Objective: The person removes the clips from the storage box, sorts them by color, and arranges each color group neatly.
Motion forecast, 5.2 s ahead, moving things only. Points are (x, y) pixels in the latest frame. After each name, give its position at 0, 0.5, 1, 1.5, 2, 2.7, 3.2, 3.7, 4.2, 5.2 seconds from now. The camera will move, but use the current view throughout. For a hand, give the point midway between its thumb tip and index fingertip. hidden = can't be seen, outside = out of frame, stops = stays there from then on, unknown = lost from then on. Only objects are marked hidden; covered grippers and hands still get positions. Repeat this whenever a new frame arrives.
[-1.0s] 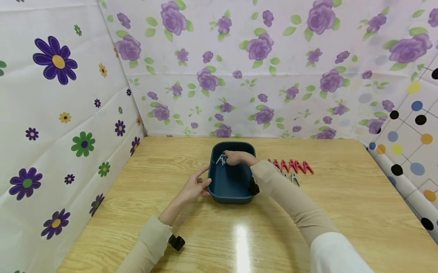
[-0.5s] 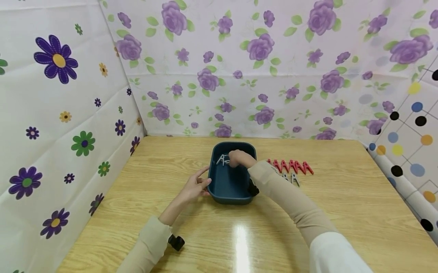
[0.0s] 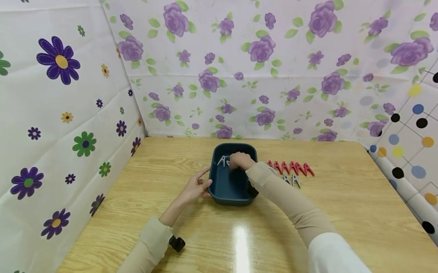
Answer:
light blue-gray clothespin: (229, 162) (229, 162) (233, 154) (238, 150) (238, 154) (246, 156) (252, 156) (260, 157) (264, 158) (271, 163)
right hand: (228, 168) (230, 166) (234, 156) (241, 153) (239, 155) (245, 159) (253, 160) (261, 161) (263, 162) (271, 168)

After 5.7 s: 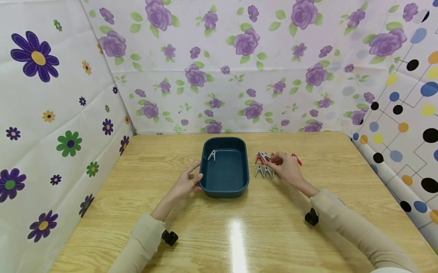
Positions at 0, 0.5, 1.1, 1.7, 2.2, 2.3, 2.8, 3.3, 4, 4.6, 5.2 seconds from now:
light blue-gray clothespin: (264, 157) (269, 158) (275, 160) (281, 162) (287, 163) (288, 163) (292, 167) stops
right hand: (264, 162) (268, 163) (273, 166) (278, 167) (284, 169) (285, 169) (289, 171) (289, 173) (295, 174) (293, 166) (282, 159)

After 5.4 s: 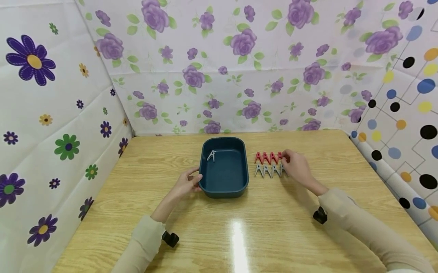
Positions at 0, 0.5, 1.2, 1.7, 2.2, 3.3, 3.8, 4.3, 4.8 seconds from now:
right hand: (277, 157) (270, 154) (259, 153) (251, 155) (245, 151) (234, 151) (228, 150) (224, 151) (222, 150)

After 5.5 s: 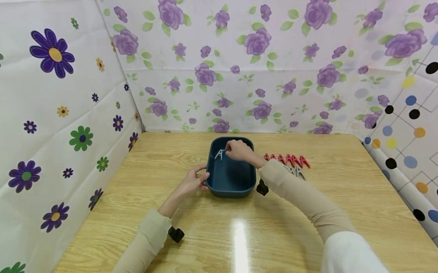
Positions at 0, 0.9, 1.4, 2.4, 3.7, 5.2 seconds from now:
light blue-gray clothespin: (220, 154) (220, 154) (221, 160) (225, 160) (229, 148) (245, 145)
right hand: (223, 151) (216, 161) (223, 165) (225, 165) (228, 151) (243, 148)

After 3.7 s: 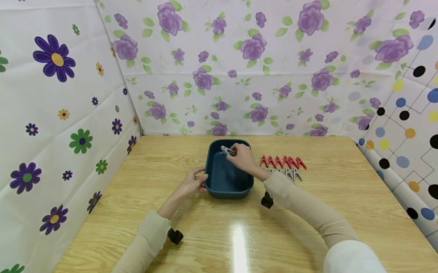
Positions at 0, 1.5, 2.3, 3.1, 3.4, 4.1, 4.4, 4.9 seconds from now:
light blue-gray clothespin: (227, 150) (242, 147) (253, 145) (265, 148) (267, 150) (270, 154) (272, 155) (276, 157)
right hand: (225, 152) (241, 149) (250, 147) (262, 151) (264, 154) (267, 158) (269, 159) (274, 160)

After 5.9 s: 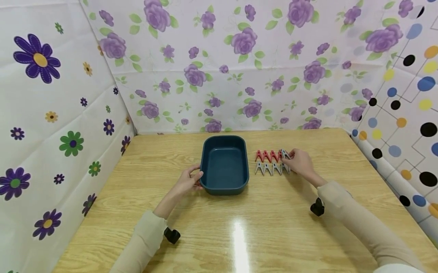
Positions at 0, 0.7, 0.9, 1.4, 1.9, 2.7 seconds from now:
light blue-gray clothespin: (285, 155) (293, 158) (296, 159) (299, 162) (300, 164) hidden
right hand: (281, 159) (290, 163) (292, 163) (295, 166) (296, 171) unknown

